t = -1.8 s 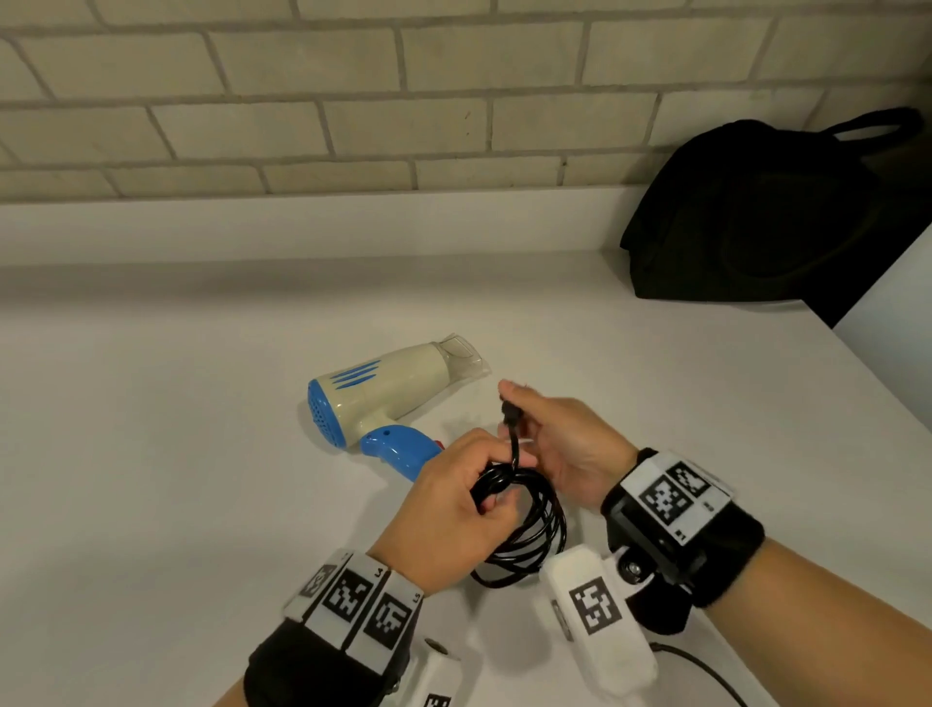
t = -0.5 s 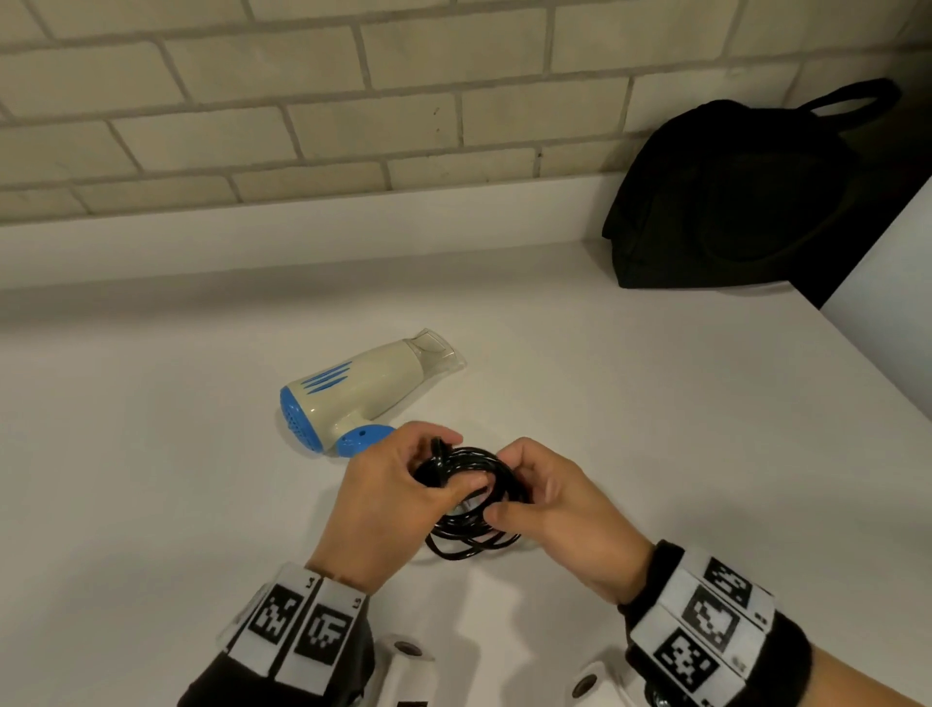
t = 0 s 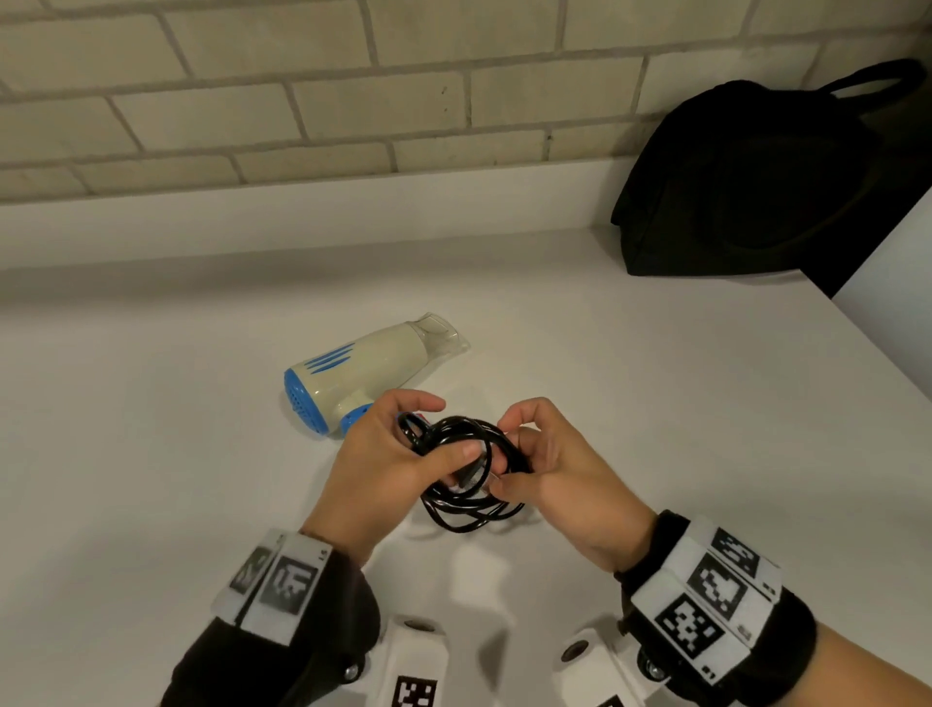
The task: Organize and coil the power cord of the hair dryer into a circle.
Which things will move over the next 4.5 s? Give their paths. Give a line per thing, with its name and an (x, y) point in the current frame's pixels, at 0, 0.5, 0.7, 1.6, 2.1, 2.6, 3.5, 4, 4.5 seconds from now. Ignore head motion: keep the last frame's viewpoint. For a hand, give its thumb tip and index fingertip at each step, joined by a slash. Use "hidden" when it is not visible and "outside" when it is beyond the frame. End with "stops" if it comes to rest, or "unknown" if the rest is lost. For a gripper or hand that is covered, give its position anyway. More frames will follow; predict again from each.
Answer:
black coiled power cord: (469, 471) (471, 471) (481, 463) (453, 479) (461, 505) (462, 540) (480, 455) (472, 420) (439, 439)
left hand: (480, 446)/(452, 402) (467, 417)/(455, 404) (491, 422)/(467, 405) (448, 430)/(450, 415) (464, 414)/(465, 421) (467, 420)/(457, 437) (459, 431)/(462, 393) (498, 418)/(451, 376) (466, 455)/(484, 470)
right hand: (491, 482)/(495, 434) (492, 478)/(496, 450) (481, 474)/(501, 481) (486, 470)/(506, 447) (464, 493)/(445, 470) (459, 552)/(455, 532) (540, 335)/(527, 353) (550, 321)/(531, 336) (480, 358)/(478, 357)

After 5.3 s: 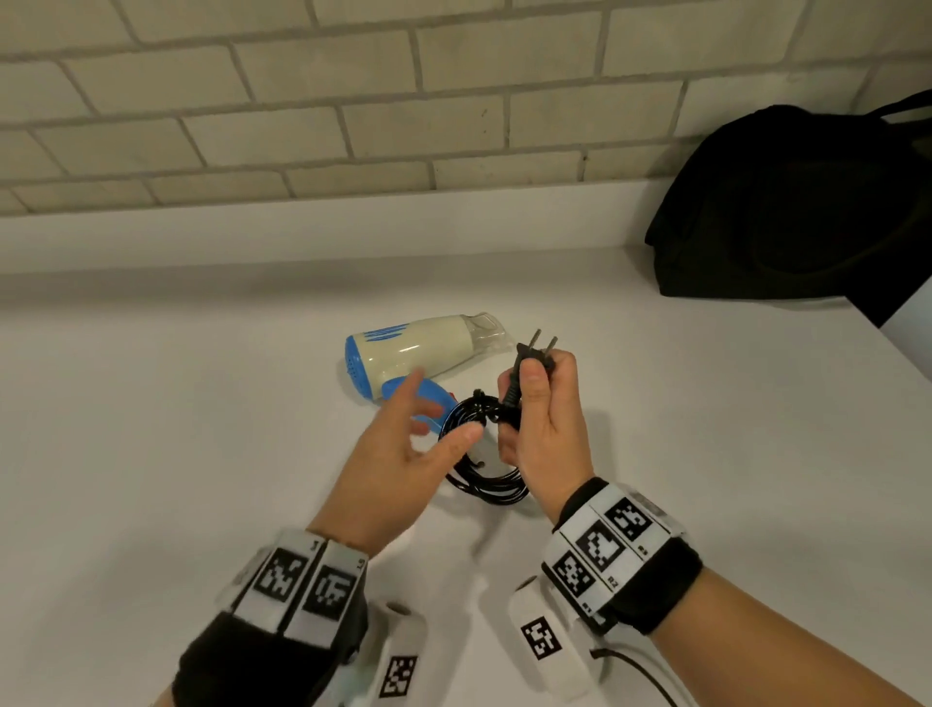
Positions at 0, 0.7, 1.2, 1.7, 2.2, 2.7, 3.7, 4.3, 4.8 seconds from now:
black coiled power cord: (485, 448) (488, 463) (520, 441) (519, 449) (495, 436) (493, 440) (507, 484) (499, 501) (497, 501)
left hand: (474, 412)/(427, 351) (493, 433)/(500, 408) (505, 421)/(528, 372) (506, 413)/(514, 379) (501, 435)/(486, 367) (504, 448)/(487, 371) (507, 481)/(528, 442) (514, 459)/(518, 453) (515, 474)/(506, 440)
right hand: (519, 352)/(514, 367) (477, 439)/(474, 423) (509, 377)/(515, 378) (517, 431)/(505, 398) (514, 410)/(528, 393) (503, 409)/(539, 402) (513, 448)/(538, 445) (504, 490)/(516, 461) (499, 468)/(497, 450)

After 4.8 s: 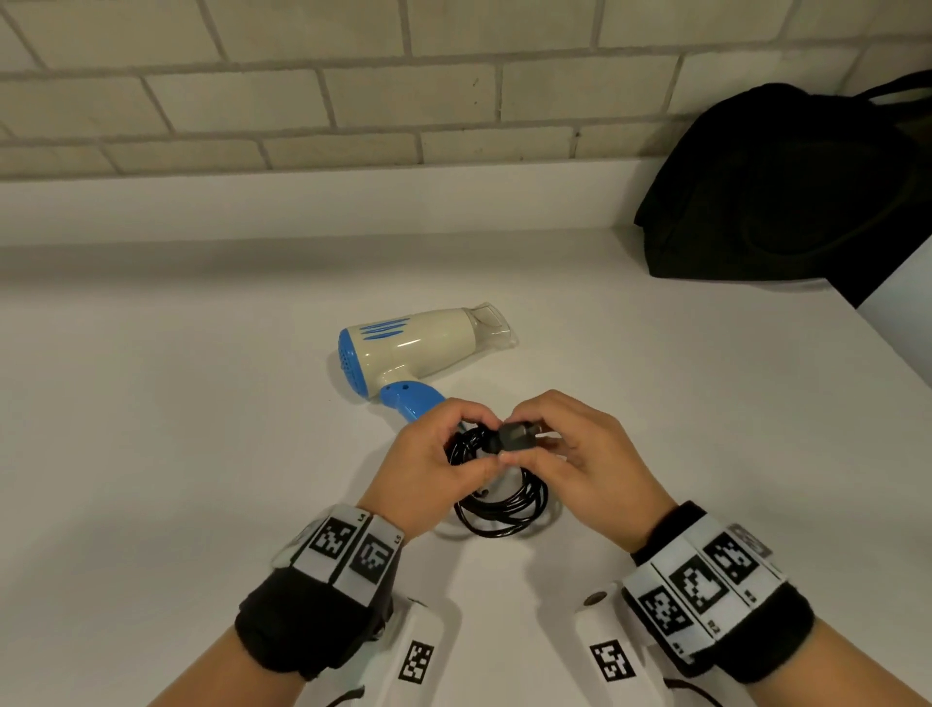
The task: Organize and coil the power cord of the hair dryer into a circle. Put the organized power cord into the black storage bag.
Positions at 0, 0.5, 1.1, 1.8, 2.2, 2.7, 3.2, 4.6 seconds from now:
black coiled power cord: (499, 483) (511, 485) (517, 451) (446, 486) (448, 484) (455, 467) (443, 489) (436, 499)
left hand: (516, 455)/(508, 421) (515, 457)/(518, 431) (494, 426)/(465, 430) (420, 470)/(407, 453) (429, 466)/(449, 453) (467, 478)/(435, 451) (437, 470)/(431, 478) unknown
right hand: (502, 449)/(500, 432) (544, 454)/(539, 434) (545, 398)/(552, 398) (462, 464)/(469, 461) (494, 478)/(489, 476) (777, 226)/(771, 214) (471, 522)/(445, 492) unknown

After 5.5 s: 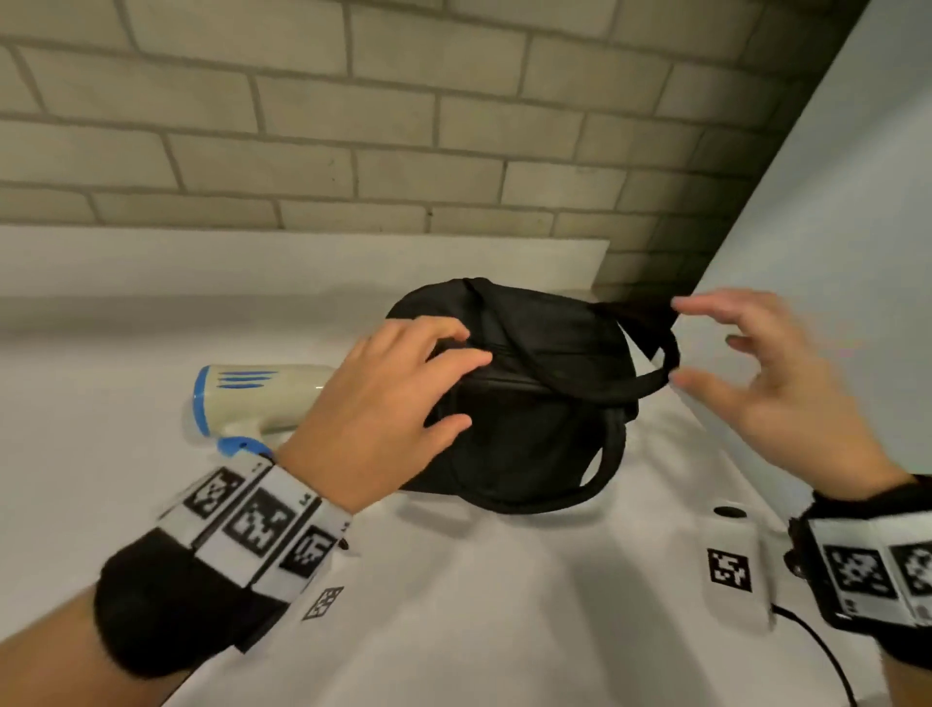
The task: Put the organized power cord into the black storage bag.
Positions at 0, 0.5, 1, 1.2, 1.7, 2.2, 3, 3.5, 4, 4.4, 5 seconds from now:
black storage bag: (517, 396) (511, 446) (500, 443) (488, 431) (487, 432) (506, 418) (500, 442) (515, 432) (523, 426) (519, 421) (524, 411)
left hand: (470, 422)/(482, 364) (508, 446)/(506, 430) (468, 323)/(476, 308) (452, 299)/(441, 281) (452, 300)/(477, 301) (449, 313)/(475, 309) (523, 333)/(538, 326) (553, 353)/(583, 325) (588, 343)/(616, 322) (577, 342)/(566, 346) (368, 469)/(366, 480)
right hand: (659, 368)/(664, 301) (642, 395)/(641, 358) (602, 275)/(594, 266) (588, 309)/(601, 298) (599, 424)/(589, 431) (652, 338)/(644, 349) (568, 339)/(573, 356) (563, 358)/(566, 377) (591, 356)/(607, 328) (582, 352)/(598, 325) (607, 343)/(611, 333)

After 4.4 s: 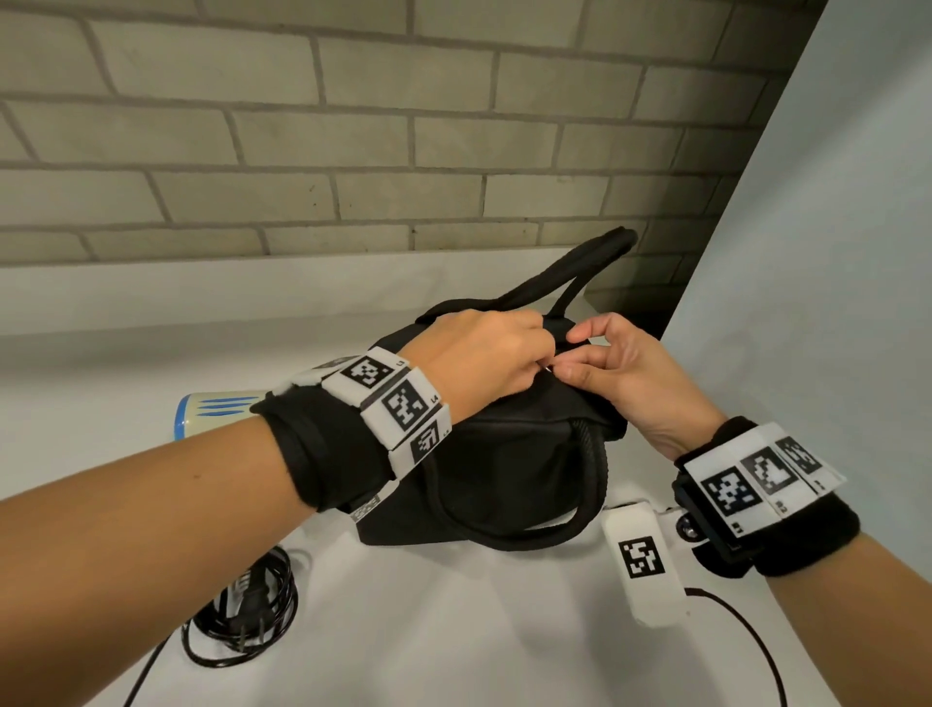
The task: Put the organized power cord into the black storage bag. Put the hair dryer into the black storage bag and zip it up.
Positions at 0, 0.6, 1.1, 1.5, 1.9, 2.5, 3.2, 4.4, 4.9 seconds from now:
cream and blue hair dryer: (216, 411) (216, 411) (216, 411) (216, 411) (216, 411) (216, 411) (193, 434) (805, 75) outside
black coiled power cord: (243, 608) (243, 608) (243, 608) (243, 608) (243, 608) (243, 608) (249, 608) (715, 563) (644, 306)
black storage bag: (495, 437) (504, 426) (481, 453) (486, 425) (512, 414) (508, 412) (508, 412) (500, 428) (485, 427)
left hand: (541, 355)/(535, 360) (344, 493)/(341, 505) (430, 410)/(464, 369) (385, 309)/(420, 278) (430, 352)/(464, 309) (206, 486)/(195, 523) (257, 479)/(241, 476) (413, 357)/(482, 369) (428, 302)/(442, 240)
right hand: (551, 365)/(565, 336) (581, 353)/(581, 344) (519, 451)/(501, 401) (521, 568)/(529, 504) (532, 508)/(518, 420) (353, 605)/(346, 588) (209, 589)/(225, 532) (734, 697)/(752, 452) (628, 280)/(676, 198)

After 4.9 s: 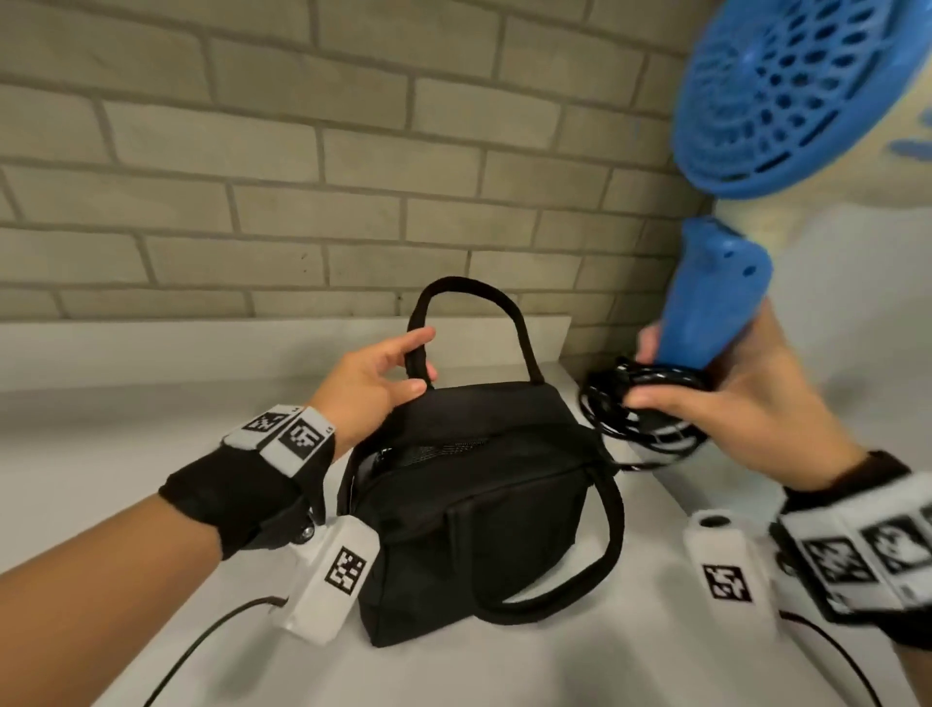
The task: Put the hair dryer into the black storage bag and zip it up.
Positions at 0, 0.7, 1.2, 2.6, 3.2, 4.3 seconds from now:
cream and blue hair dryer: (794, 160) (417, 439) (414, 451) (332, 525) (332, 525) hidden
black coiled power cord: (644, 414) (525, 527) hidden hidden hidden hidden
black storage bag: (473, 503) (464, 544) (466, 560) (421, 561) (390, 560) (406, 545)
left hand: (424, 381)/(439, 322) (366, 383)/(370, 335) (400, 370)/(410, 336) (322, 626)/(342, 599) (300, 597)/(310, 581) (265, 586)/(255, 493)
right hand: (629, 390)/(659, 308) (517, 544)/(485, 479) (484, 545)/(464, 487) (500, 462)/(475, 434) (415, 412)/(428, 408) (511, 452)/(522, 476)

